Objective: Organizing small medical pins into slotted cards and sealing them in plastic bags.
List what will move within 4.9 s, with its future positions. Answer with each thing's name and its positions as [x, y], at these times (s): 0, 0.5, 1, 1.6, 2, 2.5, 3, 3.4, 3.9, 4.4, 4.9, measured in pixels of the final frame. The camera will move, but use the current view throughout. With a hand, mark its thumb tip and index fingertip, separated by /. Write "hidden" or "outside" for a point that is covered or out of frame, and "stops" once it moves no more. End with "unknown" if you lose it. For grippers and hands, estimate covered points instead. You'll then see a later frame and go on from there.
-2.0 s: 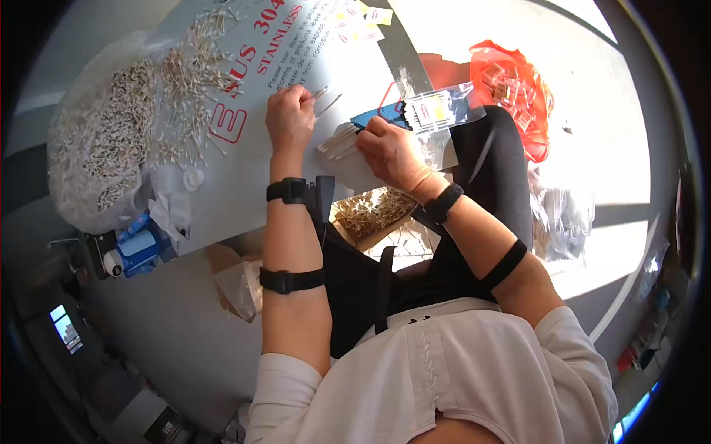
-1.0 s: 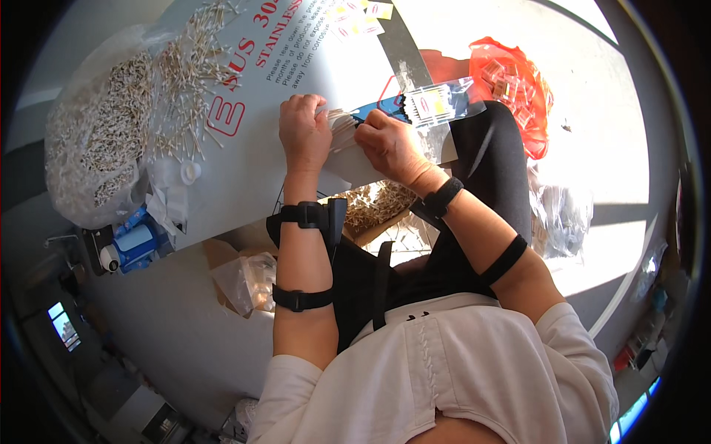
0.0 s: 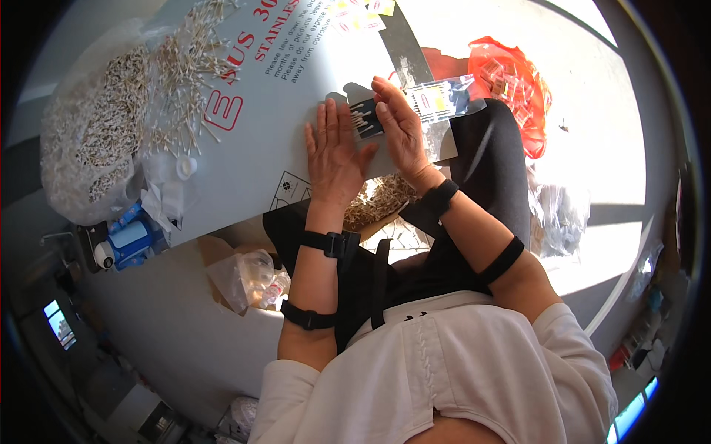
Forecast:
small bunch of cotton swabs: hidden hidden hidden hidden [193, 102] [289, 76] [295, 74] [310, 83] [321, 89] [325, 93] [326, 92]
left hand: [372, 143]/[340, 104] [313, 114]/[302, 94] [212, 118]/[205, 122] [203, 118]/[202, 115] [194, 107]/[190, 102] [287, 76]/[282, 76] [296, 99]/[285, 96] [311, 101]/[304, 98] [312, 96]/[308, 90] [312, 79]/[306, 79] [312, 77]/[312, 78]
right hand: [379, 103]/[372, 85] [364, 100]/[360, 79] [381, 111]/[375, 110] [382, 113]/[378, 112] [379, 114]/[376, 111] [372, 113]/[372, 110] [371, 112]/[372, 111] unknown

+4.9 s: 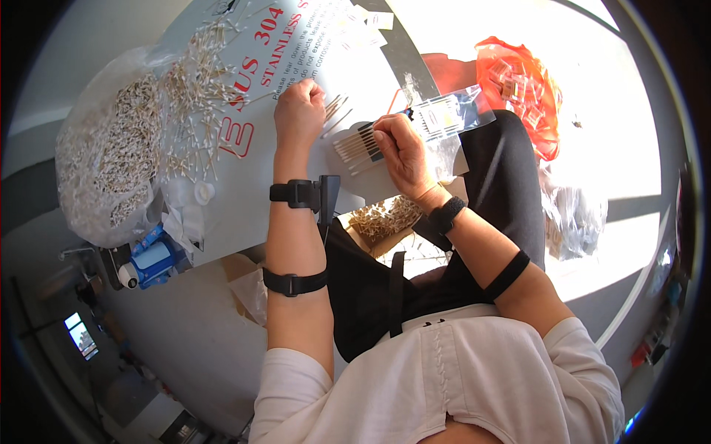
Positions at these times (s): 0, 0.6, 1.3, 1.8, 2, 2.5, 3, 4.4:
row of cotton swabs: [355, 147] [358, 147] [356, 143] [358, 141] [360, 143] [368, 138] stops
left hand: [321, 97]/[320, 98] [326, 111]/[320, 109] [319, 126]/[309, 106] [308, 135]/[307, 111] [319, 136]/[306, 111] [391, 159]/[351, 118] [373, 152]/[341, 112] [387, 162]/[350, 124]
right hand: [376, 135]/[379, 131] [379, 133]/[381, 130] [372, 118]/[368, 97] [379, 109]/[370, 90] [381, 108]/[372, 90] [398, 108]/[384, 95] [394, 110]/[383, 96] [391, 144]/[388, 144]

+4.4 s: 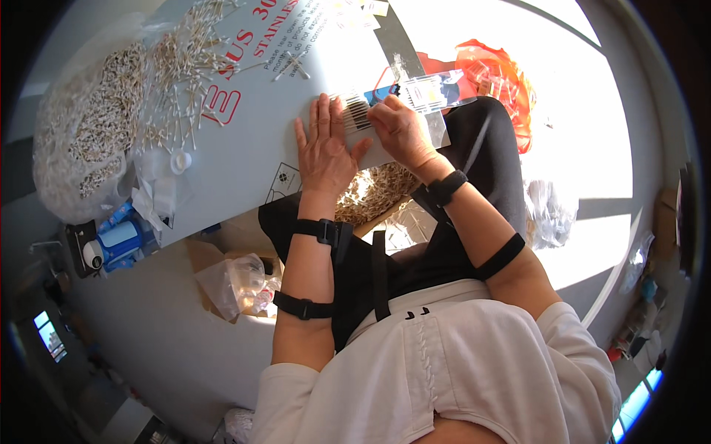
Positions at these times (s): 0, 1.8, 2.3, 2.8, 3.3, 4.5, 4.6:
right hand: [374, 119]/[371, 119] [362, 99]/[358, 95] [365, 90]/[361, 86] [359, 94]/[359, 94] [350, 83]/[342, 71] [379, 126]/[365, 100] [381, 131]/[367, 104]

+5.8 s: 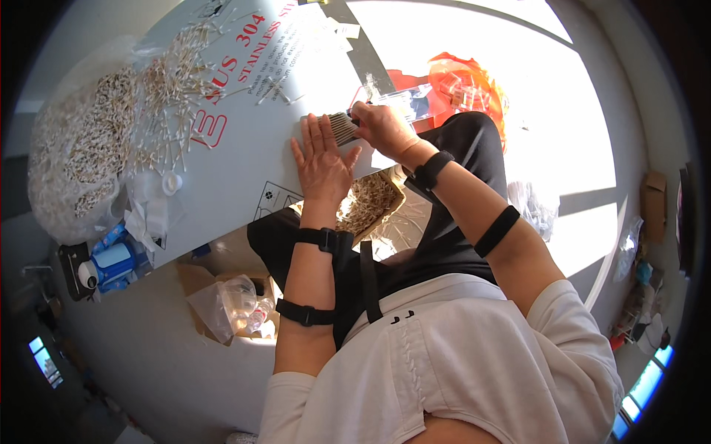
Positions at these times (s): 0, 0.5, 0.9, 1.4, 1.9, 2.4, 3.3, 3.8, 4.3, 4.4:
row of cotton swabs: [341, 128] [343, 125] [356, 121] [357, 121] [374, 115] [376, 115] [380, 113] [391, 110] hidden hidden
left hand: [357, 148]/[322, 116] [359, 147]/[323, 115] [368, 145]/[337, 110] [369, 145]/[337, 110] [388, 142]/[358, 103] [366, 117]/[334, 93] [356, 94]/[339, 80] [374, 89]/[358, 77] [331, 113]/[321, 104] [297, 116]/[290, 115]
right hand: [357, 132]/[357, 119] [390, 109]/[393, 109] [406, 98]/[410, 94] [385, 119]/[392, 84] [383, 127]/[392, 89] [433, 92]/[431, 93] [405, 91]/[392, 92] [409, 91]/[391, 93] [429, 93]/[425, 93] [430, 92]/[439, 84]

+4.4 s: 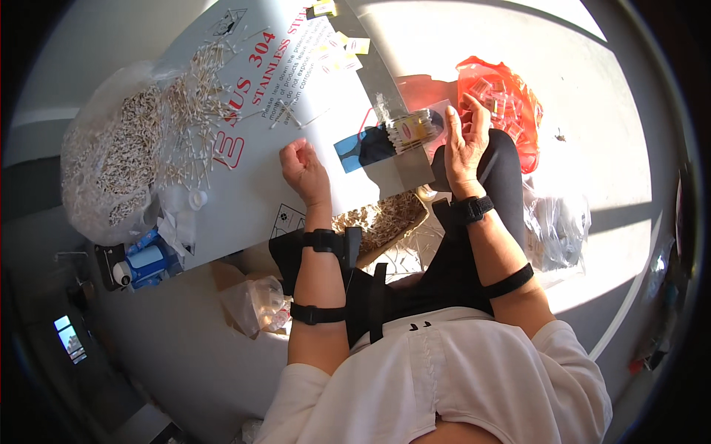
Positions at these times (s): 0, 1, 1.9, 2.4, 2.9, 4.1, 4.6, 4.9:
loose bunch of cotton swabs: hidden [229, 124] [274, 103] [286, 117] [305, 130] [309, 146] [298, 149] [297, 154]
left hand: [312, 138]/[306, 136] [258, 137]/[248, 123] [276, 111]/[271, 104] [279, 142]/[274, 137] [289, 129]/[282, 127] [302, 120]/[295, 123] [265, 161]/[280, 132] [273, 165]/[277, 146]
right hand: [446, 111]/[456, 101] [334, 161]/[334, 158] [334, 159]/[335, 156] [334, 160]/[336, 159] [335, 163]/[335, 163] [334, 164]/[335, 165] [329, 163]/[320, 146] [320, 164]/[300, 131]

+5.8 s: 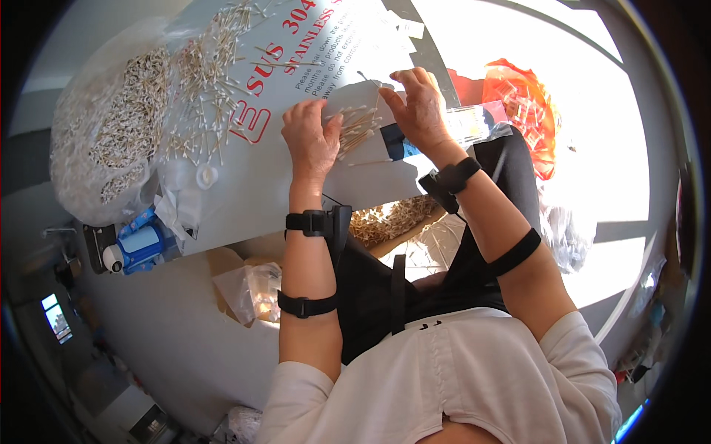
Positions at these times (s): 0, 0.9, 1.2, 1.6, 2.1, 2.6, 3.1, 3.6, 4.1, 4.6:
left hand: [340, 119]/[329, 105] [313, 147]/[309, 139] [317, 144]/[312, 139] [318, 129]/[313, 120] [323, 125]/[320, 121] [317, 136]/[315, 127] [331, 144]/[318, 125] [368, 136]/[329, 111] [371, 137]/[330, 111] [343, 125]/[330, 110]
right hand: [381, 97]/[389, 80] [363, 101]/[362, 100] [377, 91]/[382, 90] [392, 137]/[392, 132] [398, 94]/[398, 95] [368, 95]/[367, 91] [374, 115]/[371, 103] [382, 116]/[380, 110] [395, 104]/[394, 98] [404, 98]/[405, 92]

